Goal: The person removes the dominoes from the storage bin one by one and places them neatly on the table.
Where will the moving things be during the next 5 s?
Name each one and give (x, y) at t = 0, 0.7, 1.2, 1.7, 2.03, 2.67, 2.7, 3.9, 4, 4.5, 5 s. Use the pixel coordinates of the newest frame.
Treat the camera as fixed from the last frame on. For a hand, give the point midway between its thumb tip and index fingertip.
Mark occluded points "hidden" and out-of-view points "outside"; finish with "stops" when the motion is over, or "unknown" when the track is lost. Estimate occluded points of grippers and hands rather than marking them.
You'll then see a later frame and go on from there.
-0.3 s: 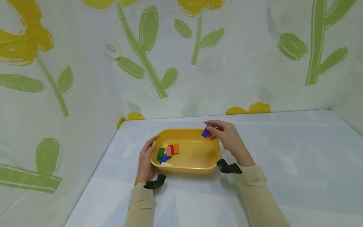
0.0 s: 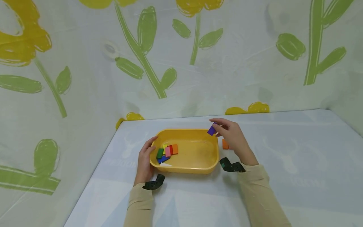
purple domino: (213, 130) (224, 128) (231, 127) (237, 133) (245, 136) (245, 140) (245, 140) (243, 143) stops
right hand: (211, 123) (225, 122) (232, 121) (238, 127) (246, 131) (244, 136) (244, 136) (242, 139) (242, 139) (242, 139) (244, 133)

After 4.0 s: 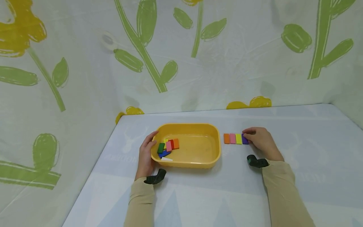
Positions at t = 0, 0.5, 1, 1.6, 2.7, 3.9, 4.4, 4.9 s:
right hand: (244, 135) (244, 134) (246, 128) (238, 119) (199, 128) (178, 145) (167, 149) (167, 151)

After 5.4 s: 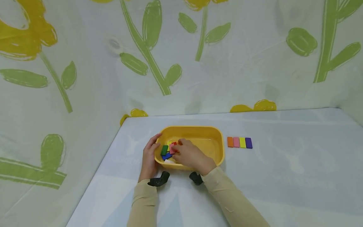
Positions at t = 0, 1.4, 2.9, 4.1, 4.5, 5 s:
orange domino: hidden (184, 155) (183, 138) (221, 123) (227, 126) (227, 133)
right hand: (171, 155) (181, 152) (180, 139) (218, 119) (226, 122) (226, 130)

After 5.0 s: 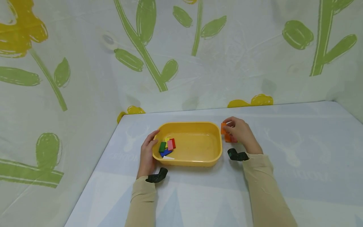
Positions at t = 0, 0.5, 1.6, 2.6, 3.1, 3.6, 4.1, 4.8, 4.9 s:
orange domino: (224, 129) (223, 134) (222, 136) stops
right hand: (223, 125) (221, 130) (221, 132) (217, 135) (217, 129) (209, 121) (200, 121) (171, 137) (169, 139)

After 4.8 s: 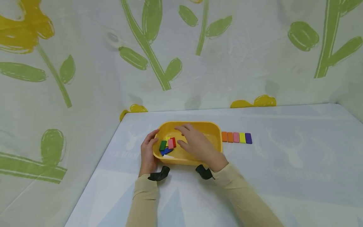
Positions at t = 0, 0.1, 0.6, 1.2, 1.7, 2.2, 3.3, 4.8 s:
pink domino: (171, 144) (171, 144) (171, 144) (169, 147) (170, 148) (172, 150) (174, 149) (194, 135)
right hand: (175, 136) (172, 137) (168, 145) (165, 148) (166, 151) (169, 152) (173, 151) (188, 138)

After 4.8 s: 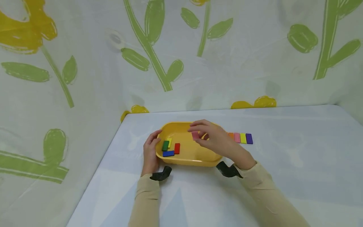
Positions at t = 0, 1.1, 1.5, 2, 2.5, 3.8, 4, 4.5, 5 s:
pink domino: (196, 135) (255, 131) (260, 137) (260, 137) (257, 138) stops
right hand: (190, 137) (252, 130) (258, 138) (260, 139) (257, 140) (258, 135) (257, 132) (236, 132) (206, 148)

